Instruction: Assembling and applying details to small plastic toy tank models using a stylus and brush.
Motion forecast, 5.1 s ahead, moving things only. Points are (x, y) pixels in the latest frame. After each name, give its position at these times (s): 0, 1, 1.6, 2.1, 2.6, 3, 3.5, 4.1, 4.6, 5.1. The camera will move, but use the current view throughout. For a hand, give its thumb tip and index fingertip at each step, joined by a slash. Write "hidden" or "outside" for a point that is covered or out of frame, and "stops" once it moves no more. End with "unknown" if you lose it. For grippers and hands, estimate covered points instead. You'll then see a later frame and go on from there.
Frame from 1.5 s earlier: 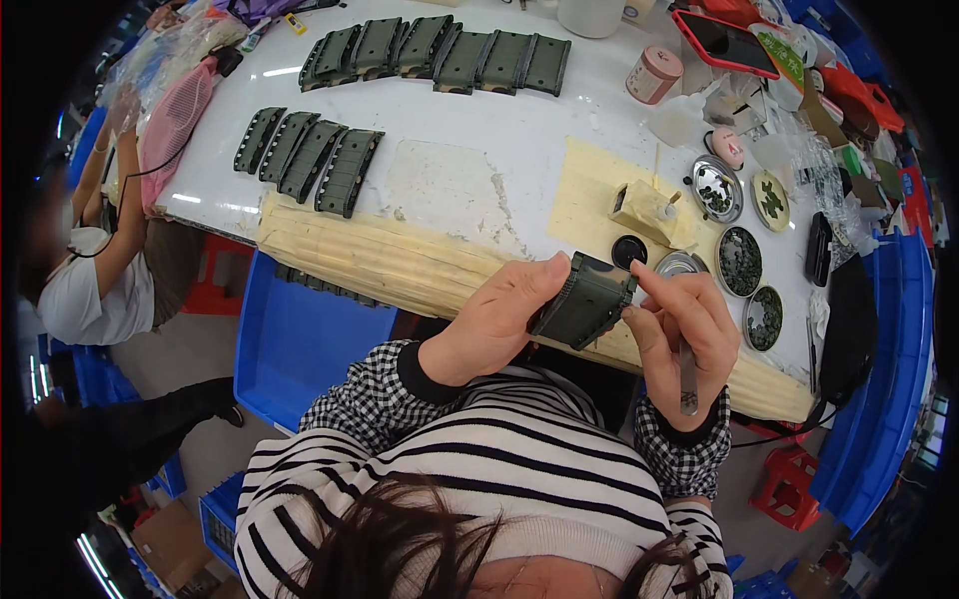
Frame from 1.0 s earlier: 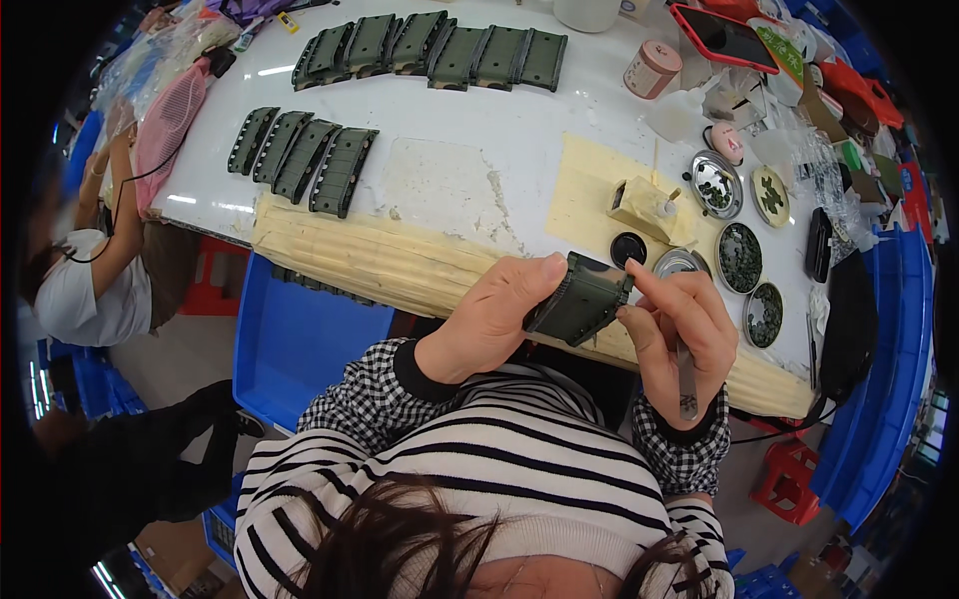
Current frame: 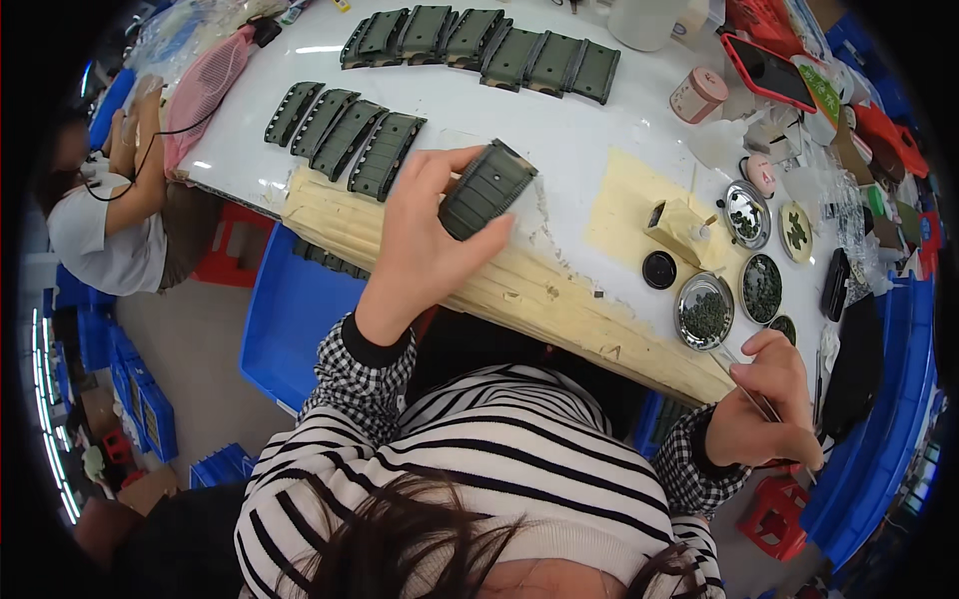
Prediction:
green toy tank hull: (487, 190) hidden (414, 162) stops
green toy tank hull: (595, 72) hidden (595, 278) (650, 317) (590, 271) (605, 287) (621, 311) (637, 337) (632, 332) (630, 327)
metal tweezers: (764, 410) (763, 428) (760, 410) (702, 416) (749, 352) (743, 322) (759, 337) (704, 406) (675, 417) (679, 415)
left hand: (499, 220)/(479, 155) (624, 76)/(593, 59) (572, 319)/(600, 183) (626, 316)/(624, 227) (591, 258)/(604, 239) (605, 268)/(599, 208) (613, 281)/(623, 306) (630, 285)/(635, 326) (624, 284)/(636, 321) (626, 292)/(637, 322)
right hand: (810, 479)/(739, 366) (802, 476)/(729, 372) (759, 415)/(725, 359) (617, 375)/(694, 384) (727, 322)/(728, 311) (715, 302)/(715, 300) (728, 314)/(715, 308) (647, 386)/(669, 341) (626, 384)/(650, 341) (624, 387)/(650, 337)

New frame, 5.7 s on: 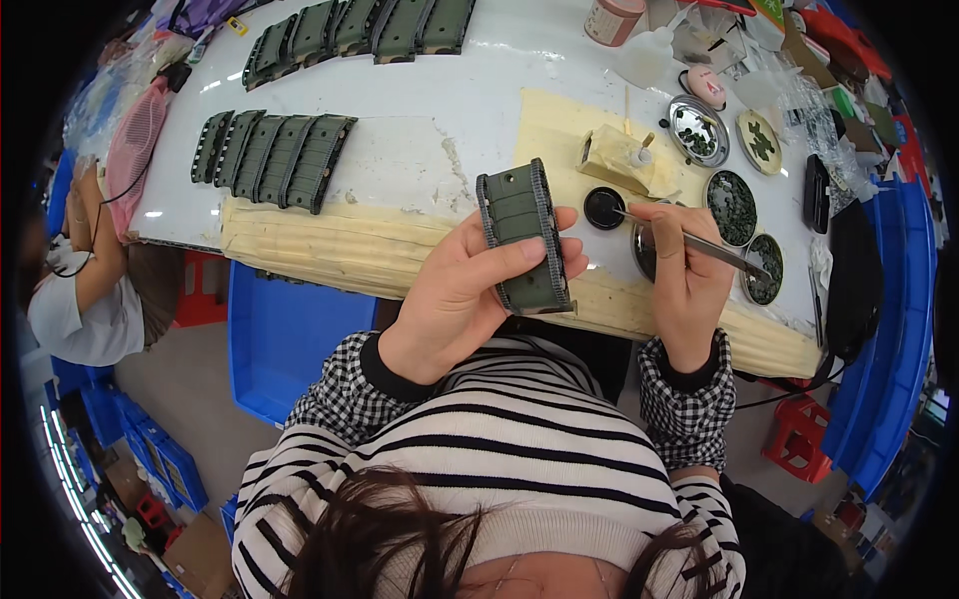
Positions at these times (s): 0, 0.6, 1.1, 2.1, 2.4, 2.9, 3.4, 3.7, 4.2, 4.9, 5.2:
green toy tank hull: (524, 240) (501, 233) (514, 228) (515, 231) (516, 233) (518, 235) (527, 244) (528, 243) (527, 245) (529, 244) (501, 238)
metal tweezers: (695, 243) (681, 235) (694, 294) (688, 277) (689, 299) (686, 317) (685, 354) (685, 355) (680, 357) (684, 352) (732, 263)
left hand: (538, 247)/(543, 189) (497, 215)/(511, 177) (502, 208)/(524, 185) (508, 211)/(530, 188) (508, 213)/(527, 187) (513, 225)/(528, 187) (518, 239)/(531, 182) (518, 240)/(531, 182) (519, 241)/(527, 188) (521, 241)/(530, 184) (506, 234)/(521, 190)
right hand: (656, 218)/(639, 210) (635, 212)/(626, 204) (680, 271)/(626, 258) (671, 252)/(623, 238) (647, 268)/(618, 254) (637, 282)/(616, 265) (643, 333)/(626, 293) (644, 336)/(628, 291) (641, 321)/(625, 290) (666, 335)/(635, 290) (704, 235)/(692, 230)

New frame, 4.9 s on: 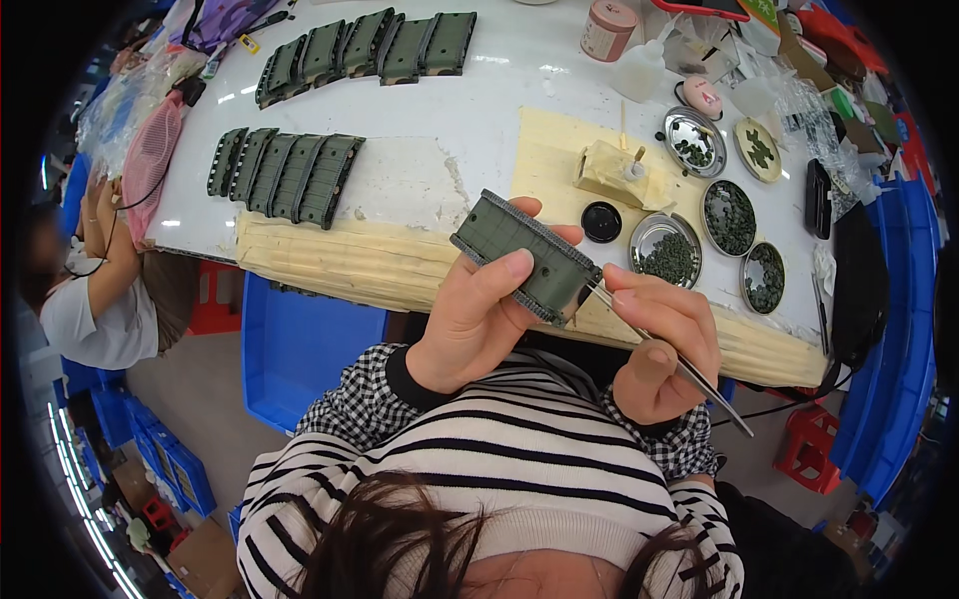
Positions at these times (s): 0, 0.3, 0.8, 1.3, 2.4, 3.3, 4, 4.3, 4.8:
green toy tank hull: (526, 258) (500, 252) (531, 263) (582, 320) (573, 291) (505, 253) (512, 241) stops
metal tweezers: (674, 359) (729, 271) (711, 265) (693, 267) (624, 391) (673, 246) (664, 327) stops
left hand: (517, 254)/(528, 200) (503, 248)/(519, 205) (537, 253)/(537, 193) (577, 261)/(590, 308) (561, 251)/(587, 277) (513, 253)/(508, 203) (494, 217)/(507, 184) unknown
right hand: (654, 343)/(627, 300) (700, 245)/(689, 240) (682, 244)/(676, 242) (661, 258)/(620, 270) (574, 349)/(589, 296) (628, 224)/(621, 216) (624, 311)/(592, 290) (617, 309)/(589, 285) (613, 306)/(585, 286)

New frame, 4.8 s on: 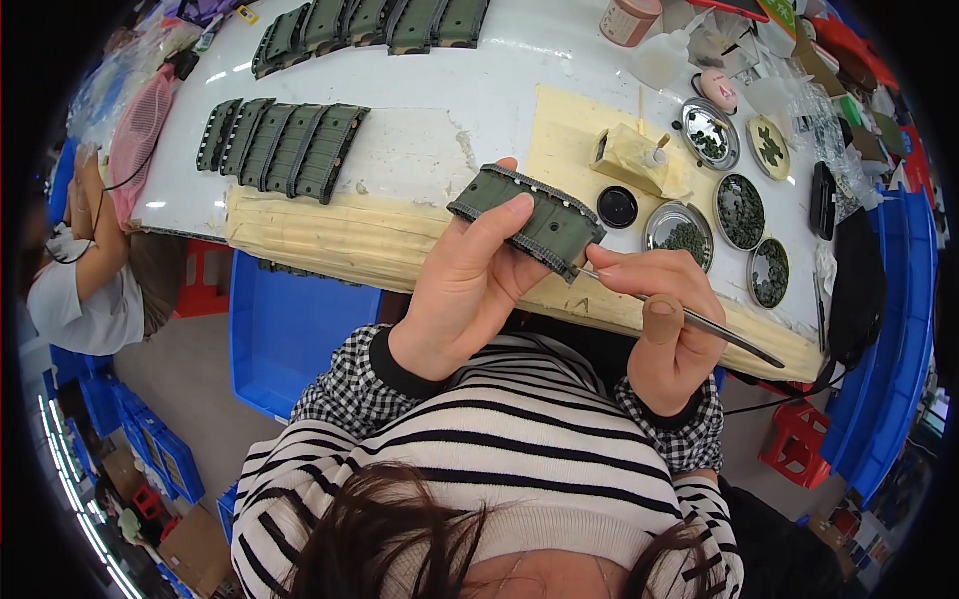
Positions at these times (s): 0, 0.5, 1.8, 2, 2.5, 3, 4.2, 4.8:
green toy tank hull: (527, 222) (527, 223) (548, 196) (547, 154) (553, 135) (580, 178) (584, 197) (595, 203)
metal tweezers: (685, 314) (681, 323) (745, 320) (748, 318) (744, 320) (701, 368) (683, 366) (721, 308)
left hand: (513, 198)/(522, 165) (515, 203)/(519, 165) (469, 159)/(536, 141) (462, 123)/(562, 140) (476, 107)/(563, 139) (501, 132)/(582, 170) (507, 149)/(580, 175) (507, 156)/(578, 147)
right hand: (640, 294)/(609, 272) (615, 298)/(605, 275) (790, 337)/(703, 280) (789, 325)/(705, 274) (774, 325)/(695, 269) (625, 324)/(640, 257) (633, 298)/(632, 256) (594, 306)/(707, 263)

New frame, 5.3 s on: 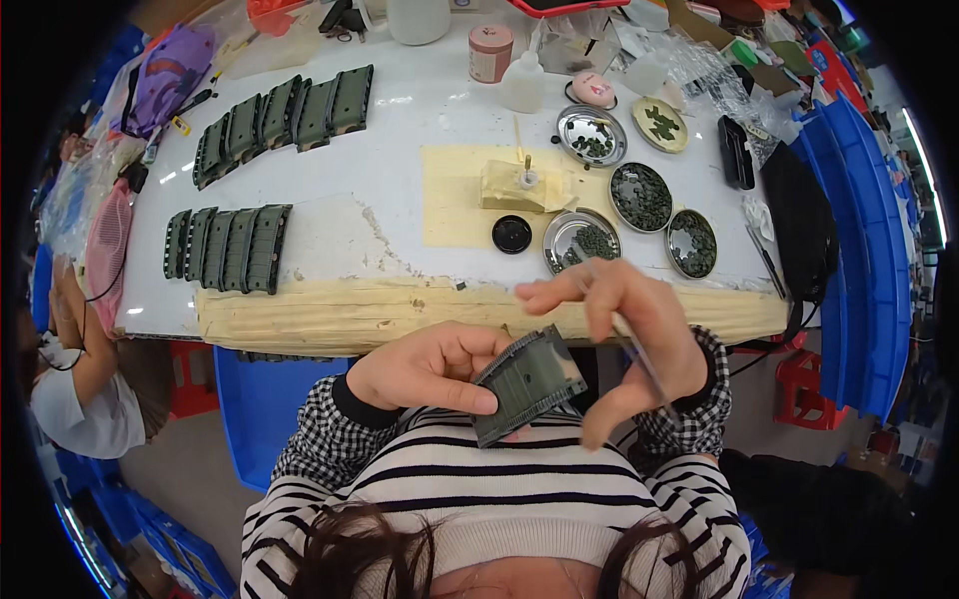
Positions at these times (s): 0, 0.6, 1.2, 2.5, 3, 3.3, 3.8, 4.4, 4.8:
green toy tank hull: (527, 383) (511, 307) (497, 283) (502, 291) (508, 293) (514, 297) (499, 299) stops
metal tweezers: (634, 349) (650, 188) (607, 313) (571, 332) (622, 318) (616, 335) (730, 260) (713, 236) (718, 248)
left hand: (490, 397)/(535, 354) (510, 335)/(505, 251) (490, 279)/(521, 276) (505, 320)/(486, 230) (512, 314)/(497, 224) (516, 327)/(502, 235) (507, 312)/(495, 232) (503, 312)/(493, 240) (502, 313)/(493, 245)
right hand: (580, 429)/(602, 325) (650, 191)/(652, 181) (528, 288)/(523, 263) (557, 267)/(542, 236) (559, 264)/(551, 241) (567, 268)/(557, 247) (702, 229)/(706, 222) (698, 228)/(701, 222) (701, 242)/(705, 236)

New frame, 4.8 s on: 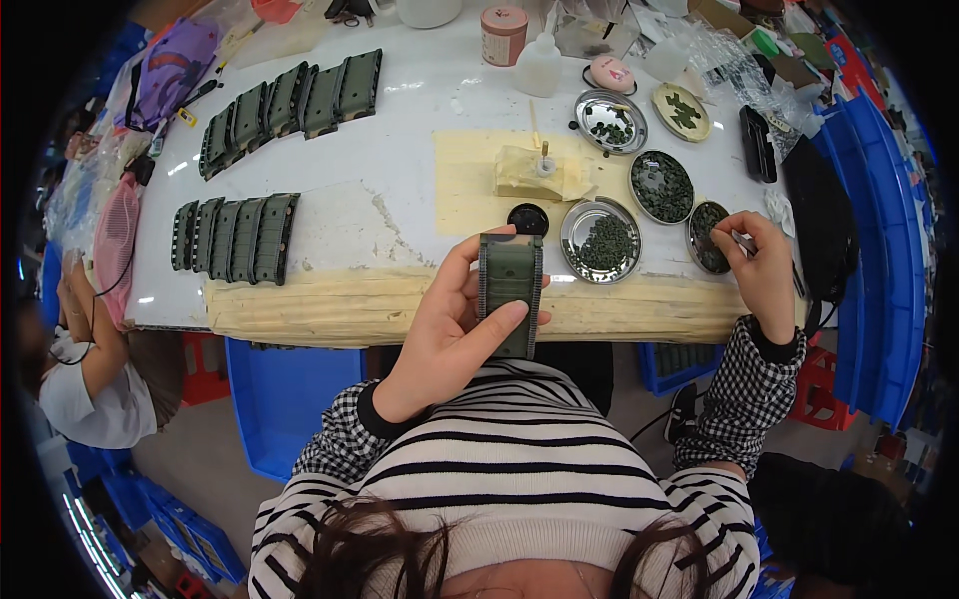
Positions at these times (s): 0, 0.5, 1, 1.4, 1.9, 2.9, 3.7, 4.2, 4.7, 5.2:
green toy tank hull: (509, 294) (495, 293) (488, 277) (489, 282) (503, 288) (510, 276) (483, 296) (490, 303) (489, 292) (468, 265)
metal tweezers: (740, 243) (739, 244) (549, 376) (582, 356) (571, 333) (601, 336) (673, 253) (649, 240) (662, 224) (587, 195)
thin glue applicator stick: (544, 151) (544, 151) (544, 151) (544, 151) (544, 151) (544, 151) (549, 198) (544, 207) (558, 196) (550, 152)
left hand: (518, 305)/(509, 234) (506, 303)/(500, 242) (497, 279)/(508, 286) (499, 277)/(516, 288) (516, 301)/(507, 218) (515, 293)/(506, 213) (457, 254)/(510, 223) (462, 262)/(514, 231) (462, 255)/(506, 223) (488, 281)/(482, 212)
right hand: (723, 235)/(728, 230) (731, 234)/(735, 231) (538, 303)/(515, 271) (528, 287)/(520, 261) (543, 262)/(540, 240) (538, 270)/(542, 227) (586, 176)/(584, 166) (578, 190)/(557, 186) (596, 174)/(571, 178) (568, 155)/(572, 145)

